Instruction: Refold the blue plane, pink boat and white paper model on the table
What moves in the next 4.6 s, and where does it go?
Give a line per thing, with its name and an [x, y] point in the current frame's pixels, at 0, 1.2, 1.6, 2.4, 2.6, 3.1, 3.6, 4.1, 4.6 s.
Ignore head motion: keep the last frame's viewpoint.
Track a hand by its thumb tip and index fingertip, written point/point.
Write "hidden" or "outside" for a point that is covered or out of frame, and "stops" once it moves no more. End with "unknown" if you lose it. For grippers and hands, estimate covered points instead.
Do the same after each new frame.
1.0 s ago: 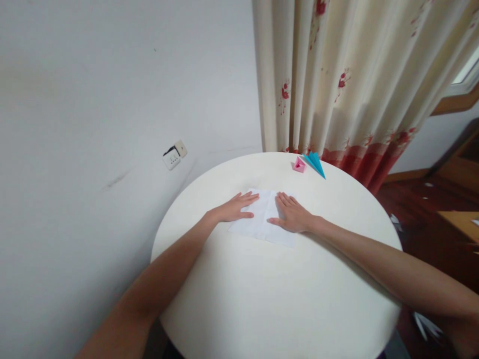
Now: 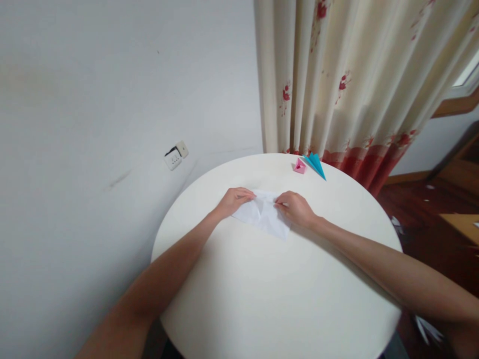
white origami paper: [262, 212] [264, 193] [263, 188] [265, 186] [266, 190] [267, 204] [267, 210] [272, 219] [263, 220]
left hand: [254, 197]/[256, 199] [246, 185]/[248, 187] [244, 183]/[246, 186] [248, 184]/[250, 186] [252, 186]/[254, 189] [257, 189]/[259, 191] [266, 196]/[263, 198] [274, 207]/[270, 204] [269, 204]/[267, 209]
right hand: [278, 204]/[275, 207] [284, 185]/[288, 177] [285, 183]/[287, 184] [289, 183]/[289, 182] [302, 171]/[303, 159] [279, 190]/[279, 190] [273, 197]/[272, 200] [271, 199]/[273, 203] [270, 209]/[277, 216]

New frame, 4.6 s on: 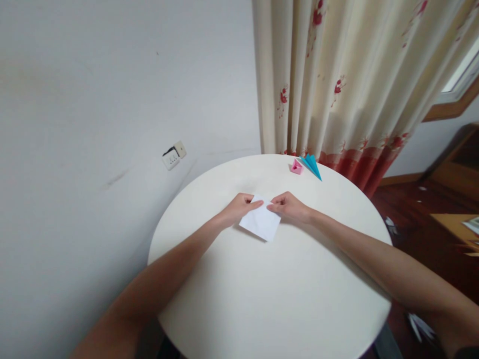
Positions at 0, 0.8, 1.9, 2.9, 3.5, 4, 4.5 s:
white origami paper: [260, 219] [261, 230] [262, 211] [262, 212] [262, 212] [260, 205] [262, 206]
left hand: [265, 203]/[264, 209] [256, 199]/[259, 206] [262, 214]/[259, 212] [261, 214]/[260, 214] [263, 216]/[260, 215] [261, 209]/[259, 209] [260, 207]/[262, 211]
right hand: [267, 209]/[274, 215] [264, 217]/[274, 223] [264, 214]/[267, 214] [264, 215]/[271, 217] [264, 216]/[270, 217] [262, 213]/[265, 212] [261, 216]/[263, 214]

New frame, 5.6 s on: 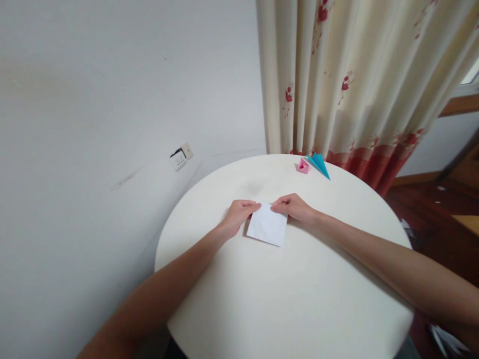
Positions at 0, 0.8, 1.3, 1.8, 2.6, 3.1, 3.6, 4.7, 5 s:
left hand: [264, 206]/[262, 209] [268, 209]/[267, 218] [270, 211]/[266, 218] [263, 203]/[261, 210] [270, 219]/[268, 216] [269, 212]/[268, 216] [269, 211]/[267, 215] [265, 204]/[263, 216] [265, 206]/[263, 212]
right hand: [270, 210]/[273, 211] [267, 216]/[272, 218] [267, 214]/[273, 217] [268, 221]/[276, 225] [270, 219]/[278, 221] [269, 220]/[274, 221] [268, 219]/[274, 221] [267, 217]/[274, 222] [269, 221]/[275, 225]

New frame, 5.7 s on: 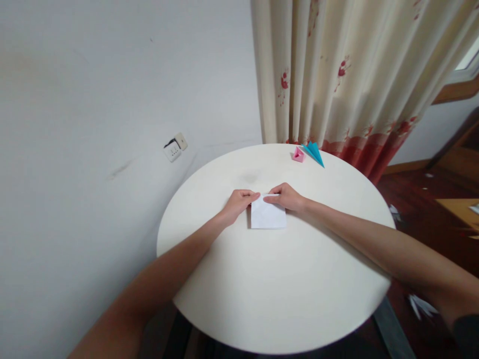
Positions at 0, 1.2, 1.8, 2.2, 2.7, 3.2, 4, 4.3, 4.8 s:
white origami paper: [268, 211] [263, 208] [268, 207] [268, 203] [263, 197] [262, 191] [262, 196] [261, 199] [265, 198]
left hand: [261, 194]/[259, 201] [254, 185]/[254, 192] [263, 195]/[259, 203] [260, 191]/[257, 202] [255, 186]/[255, 191] [254, 187]/[254, 187] [256, 191]/[253, 183] [257, 191]/[256, 189] [261, 194]/[259, 191]
right hand: [264, 201]/[268, 204] [264, 199]/[269, 202] [265, 195]/[268, 196] [267, 192]/[268, 185] [269, 189]/[270, 186] [269, 189]/[269, 184] [271, 194]/[267, 186] [268, 197]/[267, 191] [271, 188]/[270, 182]

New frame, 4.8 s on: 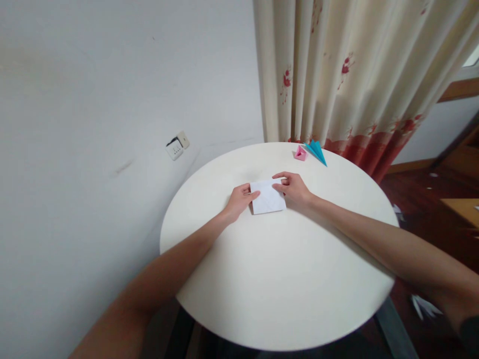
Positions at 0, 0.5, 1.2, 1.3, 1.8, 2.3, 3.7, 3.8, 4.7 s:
left hand: [263, 192]/[261, 189] [266, 195]/[267, 188] [266, 196]/[266, 192] [266, 198]/[267, 193] [268, 201]/[268, 196] [266, 198]/[265, 195] [268, 201]/[266, 204] [267, 198]/[265, 201] [263, 193]/[261, 195]
right hand: [273, 186]/[272, 180] [274, 186]/[272, 182] [275, 181]/[271, 177] [273, 183]/[271, 177] [273, 184]/[272, 178] [273, 179]/[273, 185] [265, 193]/[268, 200] [267, 187]/[269, 195] [272, 180]/[273, 189]

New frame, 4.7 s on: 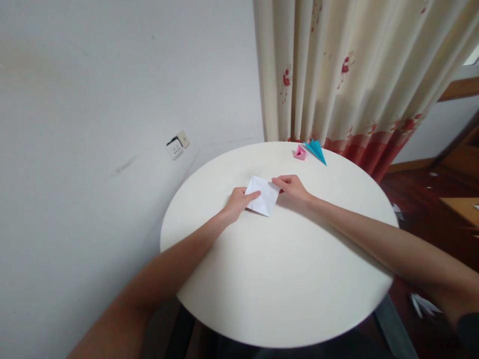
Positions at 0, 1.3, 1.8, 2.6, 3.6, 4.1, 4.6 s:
left hand: [263, 192]/[260, 194] [263, 192]/[260, 194] [266, 193]/[264, 196] [269, 198]/[265, 204] [266, 193]/[264, 197] [261, 188]/[258, 192] [266, 196]/[261, 190]
right hand: [272, 179]/[273, 188] [268, 186]/[268, 189] [267, 195]/[266, 183] [266, 193]/[268, 195] [265, 193]/[269, 199] [267, 201]/[273, 203] [268, 194]/[275, 197]

